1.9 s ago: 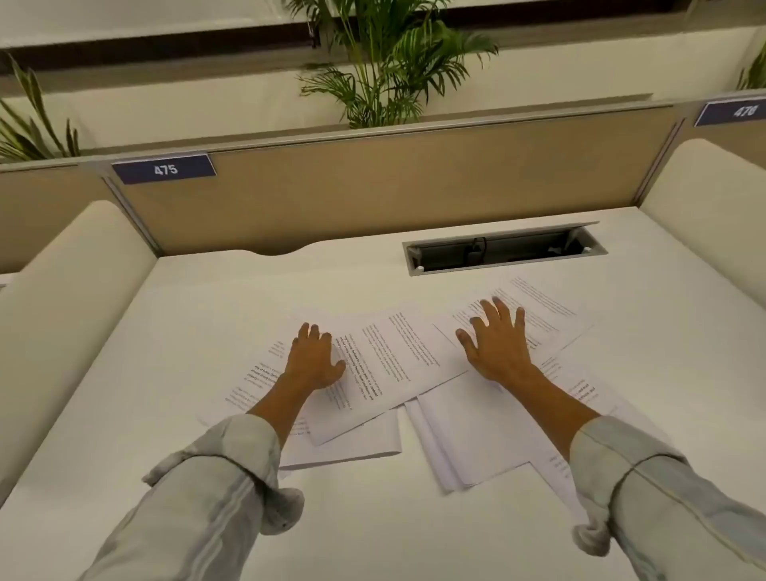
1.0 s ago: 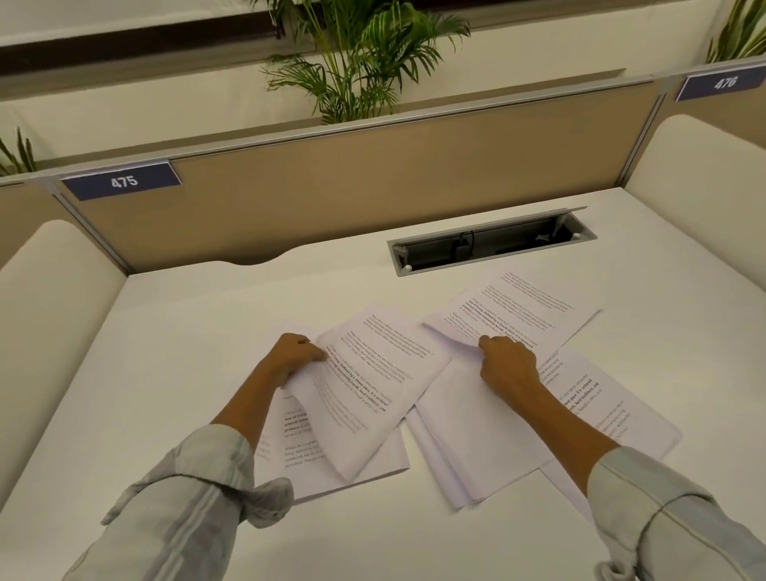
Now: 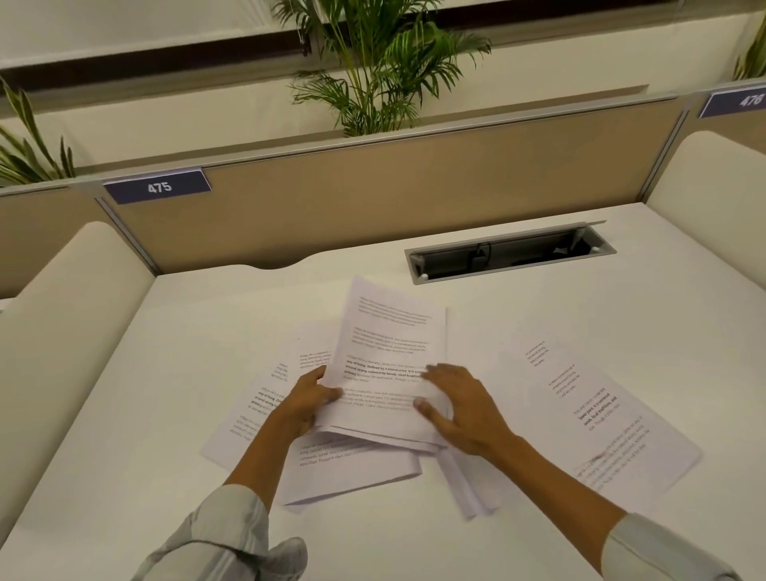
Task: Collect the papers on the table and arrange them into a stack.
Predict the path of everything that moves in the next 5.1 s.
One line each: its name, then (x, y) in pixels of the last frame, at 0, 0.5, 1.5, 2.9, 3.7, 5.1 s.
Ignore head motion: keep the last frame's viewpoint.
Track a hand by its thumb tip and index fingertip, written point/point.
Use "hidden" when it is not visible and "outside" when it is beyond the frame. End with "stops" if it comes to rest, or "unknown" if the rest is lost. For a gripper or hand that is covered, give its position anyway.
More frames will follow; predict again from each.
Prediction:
printed paper sheet: (341, 461) (341, 461) (327, 410) hidden hidden hidden
printed paper sheet: (254, 410) (254, 410) (254, 410) (288, 421) (298, 387) hidden
stack of printed papers: hidden (392, 348) (436, 366) (416, 360) (426, 360) (388, 375)
left hand: (343, 397)/(342, 375) (343, 382)/(349, 372) (296, 400)/(286, 401) (330, 372)/(303, 366) (268, 377)/(261, 366) (358, 392)/(340, 353)
right hand: (418, 402)/(423, 374) (431, 359)/(425, 352) (471, 384)/(464, 375) (452, 382)/(443, 372) (461, 385)/(454, 373) (431, 387)/(418, 376)

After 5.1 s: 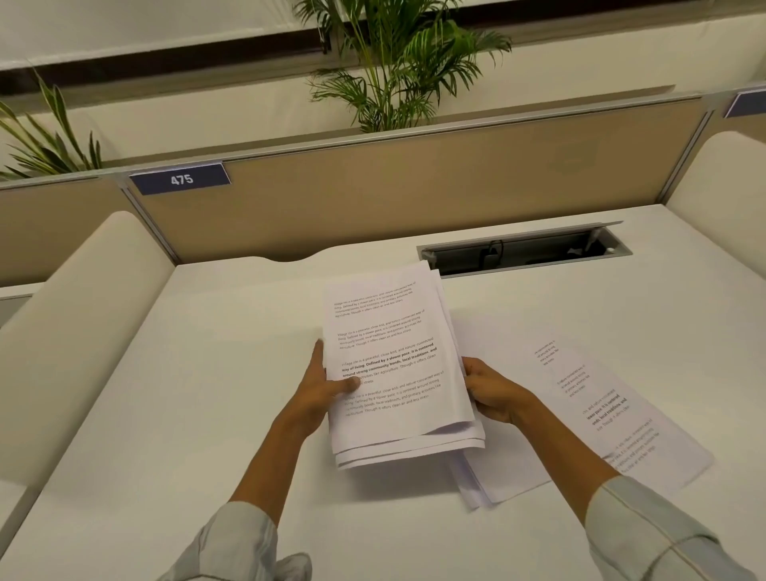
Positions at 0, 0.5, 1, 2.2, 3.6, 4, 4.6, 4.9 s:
white paper sheet: (509, 431) (509, 431) (496, 387) hidden hidden hidden hidden hidden
white paper sheet: (468, 486) (468, 486) (468, 486) (468, 486) (399, 220) (399, 356) hidden hidden
printed paper sheet: (608, 417) (608, 417) (608, 417) (608, 417) (608, 417) (608, 417) (608, 417) (591, 431)
stack of printed papers: (395, 365) (352, 359) (342, 354) (394, 365) (355, 361) (334, 382) (388, 353) (370, 342)
left hand: (365, 380)/(349, 343) (336, 389)/(335, 368) (325, 385)/(324, 363) (357, 375)/(368, 373) (337, 380)/(336, 359) (353, 371)/(356, 352) (356, 369)/(352, 352) (343, 359)/(339, 343)
right hand: (437, 379)/(425, 368) (464, 380)/(472, 380) (473, 419)/(477, 426) (443, 359)/(458, 342) (480, 227)/(455, 231) (463, 328)/(460, 334) (466, 333)/(472, 331) (497, 444)/(510, 387)

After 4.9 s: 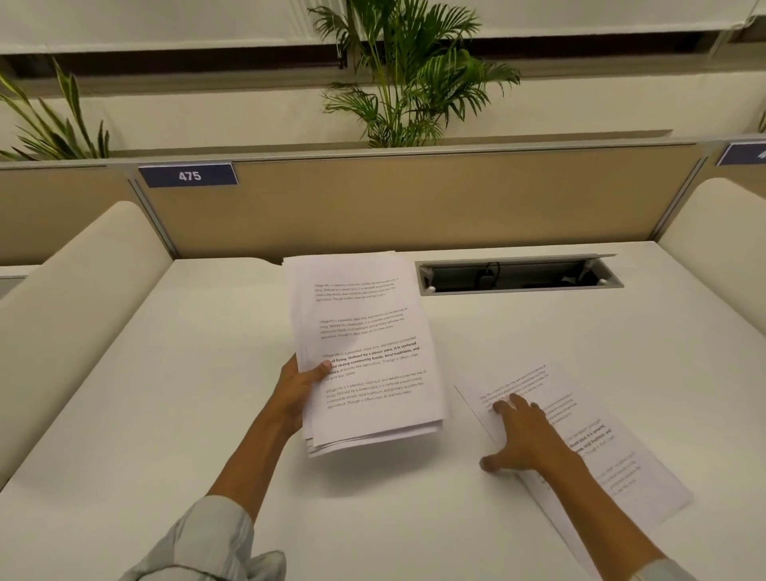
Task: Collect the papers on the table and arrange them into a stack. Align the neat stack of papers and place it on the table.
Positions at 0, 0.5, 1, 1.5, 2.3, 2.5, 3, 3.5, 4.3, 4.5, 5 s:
printed paper sheet: (574, 455) (577, 442) (458, 348) (415, 363) hidden hidden hidden hidden hidden hidden hidden
stack of printed papers: (363, 351) (369, 352) (376, 359) (348, 380) (421, 352) (425, 347) (410, 350) (402, 344) (368, 305) (380, 308) (383, 301)
left hand: (334, 366)/(332, 350) (339, 371)/(337, 354) (383, 368)/(382, 354) (369, 375)/(373, 359) (367, 356)/(364, 342) (363, 356)/(360, 342) (362, 346)/(364, 337) (372, 324)/(363, 300) (341, 318)/(333, 298) (352, 323)/(335, 298) (316, 299)/(313, 280)
right hand: (480, 464)/(497, 408) (526, 413)/(521, 409) (390, 313)/(394, 320) (455, 344)/(480, 322) (480, 329)/(477, 342) (498, 327)/(487, 337) (454, 340)/(455, 330) (434, 338)/(442, 319) (441, 383)/(439, 374) (429, 351)/(431, 325) (441, 313)/(447, 284)

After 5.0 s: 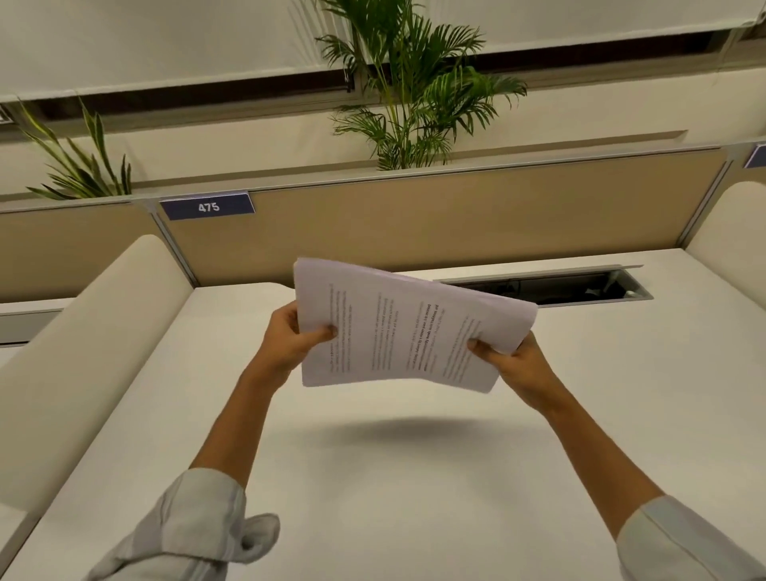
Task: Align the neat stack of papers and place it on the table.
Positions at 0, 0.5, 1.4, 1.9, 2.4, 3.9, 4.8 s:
stack of printed papers: (407, 329) (400, 369) (410, 336) (394, 350) (378, 322) (378, 314) (378, 312)
left hand: (338, 330)/(335, 310) (349, 376)/(339, 354) (326, 331)/(294, 344) (372, 395)/(372, 366) (349, 351)/(352, 333) (340, 333)/(337, 323) (337, 323)/(335, 324)
right hand: (468, 340)/(472, 310) (451, 372)/(452, 350) (442, 387)/(447, 363) (411, 397)/(425, 375) (424, 350)/(422, 350) (420, 331)/(427, 326) (413, 330)/(431, 330)

